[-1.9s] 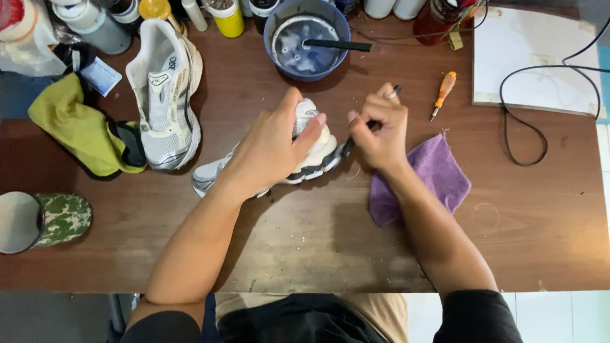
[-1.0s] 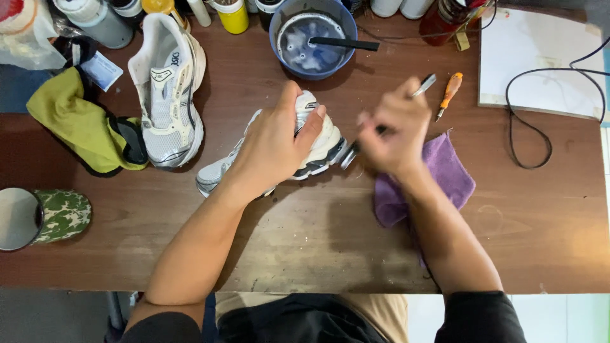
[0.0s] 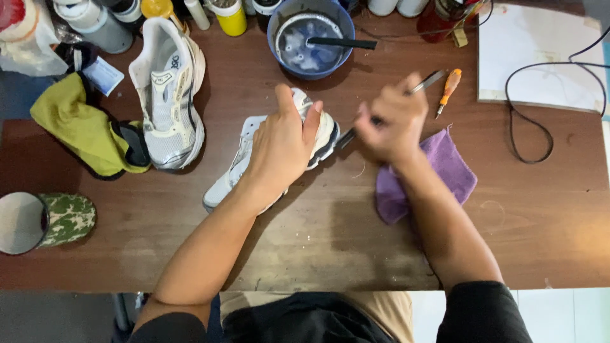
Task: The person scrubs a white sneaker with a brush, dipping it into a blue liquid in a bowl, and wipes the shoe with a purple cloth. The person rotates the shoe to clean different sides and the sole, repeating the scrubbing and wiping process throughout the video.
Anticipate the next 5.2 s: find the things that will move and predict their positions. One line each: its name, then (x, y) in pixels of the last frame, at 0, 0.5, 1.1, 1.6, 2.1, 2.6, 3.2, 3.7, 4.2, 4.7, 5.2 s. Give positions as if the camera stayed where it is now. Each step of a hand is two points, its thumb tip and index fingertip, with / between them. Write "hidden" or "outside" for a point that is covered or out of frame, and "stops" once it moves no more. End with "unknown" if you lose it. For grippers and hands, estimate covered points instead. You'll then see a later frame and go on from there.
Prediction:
white sneaker: (271, 157) (266, 159) (284, 184) (279, 180) (283, 181) (286, 182) (287, 184) (286, 183) (284, 187) (282, 183) (280, 181)
black scrubbing brush: (387, 111) (368, 131) (379, 117) (347, 138) (360, 116) (370, 115) (370, 123) (364, 126) (348, 148) (384, 56) (370, 29)
left hand: (317, 104)/(294, 101) (313, 103)/(291, 100) (317, 129)/(281, 116) (309, 129)/(285, 122) (298, 122)/(281, 120) (304, 127)/(284, 121) (302, 128)/(283, 123) (301, 128)/(283, 123) (301, 128)/(282, 123) (296, 124)/(279, 128) (292, 125)/(280, 127)
right hand: (354, 110)/(375, 129) (340, 124)/(361, 142) (354, 107)/(374, 126) (324, 130)/(343, 145) (331, 112)/(353, 128) (339, 116)/(359, 133) (343, 119)/(360, 138) (331, 128)/(350, 144) (323, 142)/(342, 158) (369, 51)/(362, 47) (345, 33)/(342, 25)

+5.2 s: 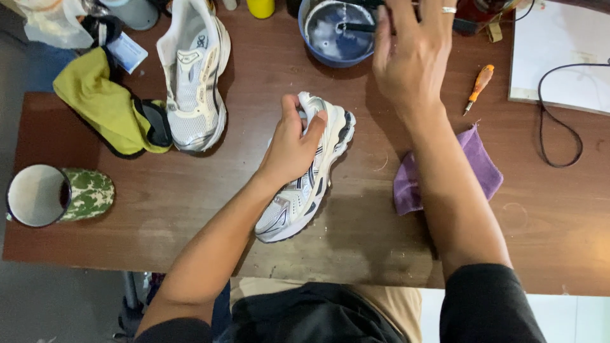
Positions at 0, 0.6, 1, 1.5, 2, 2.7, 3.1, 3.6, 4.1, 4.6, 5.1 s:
white sneaker: (305, 170) (315, 175) (317, 177) (317, 176) (320, 177) (309, 169) (309, 168) (310, 169) (309, 176) (314, 175) (305, 172)
black scrubbing brush: (415, 14) (399, 104) (413, 109) (388, 129) (401, 131) (386, 106) (393, 102) (391, 100) (371, 120) (397, 87) (371, 121)
left hand: (322, 113)/(308, 114) (322, 119)/(306, 113) (323, 122)/(307, 114) (322, 122)/(308, 114) (322, 122)/(307, 114) (332, 120)/(318, 111) (331, 117)/(318, 115) (331, 119)/(317, 115) (338, 126)/(323, 122) (343, 128)/(327, 121) (335, 124)/(322, 120)
right hand: (387, 18)/(384, 9) (375, 93)/(392, 112) (389, 95)/(401, 116) (370, 111)/(382, 135) (380, 115)/(389, 134) (351, 113)/(370, 132) (362, 103)/(373, 123) (368, 96)/(386, 119) (354, 115)/(361, 132) (372, 86)/(382, 105) (354, 113)/(365, 132)

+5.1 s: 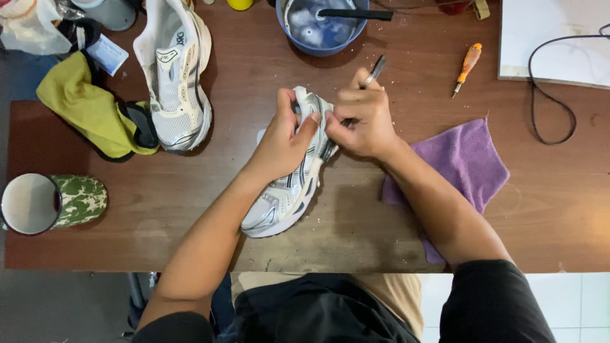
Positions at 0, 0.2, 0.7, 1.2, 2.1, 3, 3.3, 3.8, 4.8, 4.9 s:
black scrubbing brush: (354, 109) (378, 85) (363, 107) (369, 87) (365, 80) (354, 110) (346, 119) (335, 130) (348, 117) (337, 136)
right hand: (335, 103)/(349, 121) (357, 81)/(372, 102) (335, 106)/(354, 123) (349, 81)/(356, 103) (336, 84)/(352, 100) (325, 113)/(342, 129) (311, 130)/(333, 142) (302, 141)/(325, 149) (313, 131)/(331, 144) (307, 143)/(328, 154)

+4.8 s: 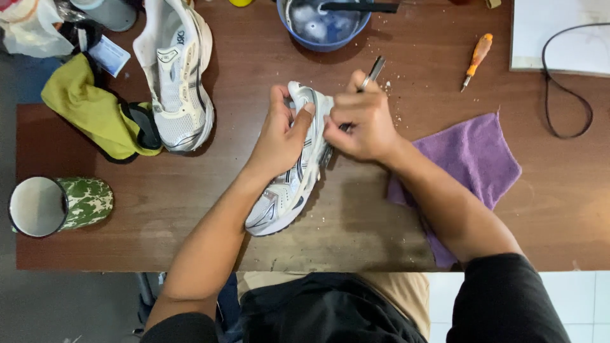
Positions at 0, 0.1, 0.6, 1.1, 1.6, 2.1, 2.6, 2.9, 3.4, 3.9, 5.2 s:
white sneaker: (291, 161) (288, 160) (291, 161) (290, 162) (290, 161) (293, 161) (290, 161) (292, 163) (293, 159) (295, 148) (340, 238)
black scrubbing brush: (352, 112) (340, 133) (350, 116) (337, 143) (342, 135) (355, 102) (348, 120) (361, 100) (442, 47) (511, 209) (436, 305)
purple cloth: (456, 175) (456, 175) (456, 175) (456, 175) (456, 175) (456, 175) (456, 175) (456, 175) (456, 175) (456, 175) (427, 253)
left hand: (309, 109)/(299, 101) (309, 107)/(298, 99) (310, 107)/(301, 100) (312, 107)/(301, 98) (313, 108)/(301, 99) (310, 107)/(300, 102) (312, 105)/(300, 105) (313, 106)/(301, 106) (305, 101)/(295, 103) (283, 90)/(272, 88) (373, 254)/(372, 297)
right hand: (315, 128)/(334, 141) (309, 140)/(331, 151) (312, 134)/(333, 143) (308, 154)/(330, 163) (311, 145)/(333, 155) (322, 113)/(341, 129) (334, 111)/(342, 129) (340, 98)/(351, 118) (427, 28)/(435, 63) (486, 205)/(507, 162) (439, 267)/(451, 255)

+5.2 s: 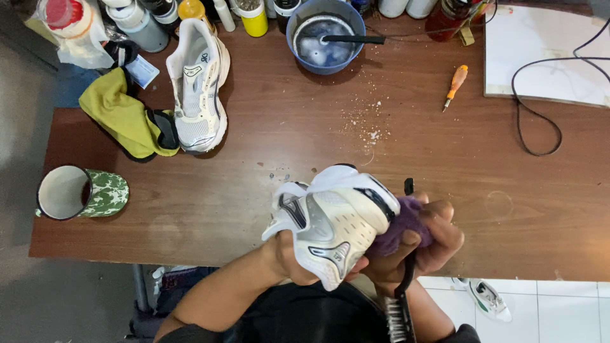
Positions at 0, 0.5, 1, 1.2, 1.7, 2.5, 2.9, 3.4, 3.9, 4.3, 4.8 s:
white sneaker: (329, 217) (304, 230) (293, 226) (296, 223) (288, 203) (284, 201) (302, 181) (300, 171) (305, 132) (285, 107) (274, 112)
black scrubbing brush: (408, 272) (449, 259) (418, 249) (402, 232) (467, 198) (395, 212) (414, 228) (398, 221) (477, 145) (386, 47) (376, 37)
purple cloth: (400, 227) (408, 231) (388, 220) (377, 212) (425, 192) (380, 194) (396, 181) (386, 190) (444, 197) stops
left hand: (358, 236)/(353, 263) (376, 224)/(358, 224) (360, 243)/(354, 237) (355, 254)/(354, 248) (320, 251)/(313, 256) (319, 223)/(309, 239) (323, 206)/(300, 206) (296, 162)/(292, 150) (295, 150)/(282, 149) (270, 115)/(278, 107) (287, 94)/(276, 109)
right hand: (409, 235)/(422, 231) (398, 213)/(400, 201) (390, 232)/(374, 204) (350, 205)/(355, 209) (433, 168)/(428, 162) (362, 185)/(355, 182) (379, 182)/(388, 167) (373, 188)/(377, 190) (439, 128)/(481, 160) (371, 56)/(371, 43) (365, 35)/(357, 18)

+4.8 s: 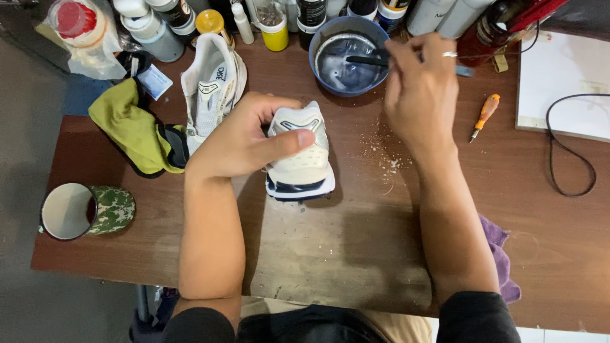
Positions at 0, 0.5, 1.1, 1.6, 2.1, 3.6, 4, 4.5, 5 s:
white sneaker: (297, 152) (303, 141) (306, 144) (303, 139) (307, 144) (295, 167) (278, 171) (255, 167) (251, 165)
black scrubbing brush: (409, 65) (404, 102) (398, 149) (412, 134) (405, 148) (417, 156) (419, 151) (406, 164) (445, 144)
left hand: (314, 135)/(300, 148) (317, 141)/(320, 133) (346, 170)/(326, 167) (353, 174)/(328, 171) (350, 199)/(315, 191) (342, 207)/(322, 184) (342, 183)/(319, 168) (346, 170)/(317, 166) (352, 169)/(320, 165)
right hand: (397, 62)/(389, 43) (391, 95)/(398, 113) (369, 137)/(386, 158) (376, 132)/(397, 153) (373, 144)/(392, 163) (384, 147)/(405, 169) (374, 150)/(400, 174) (374, 158)/(398, 180) (393, 143)/(416, 174)

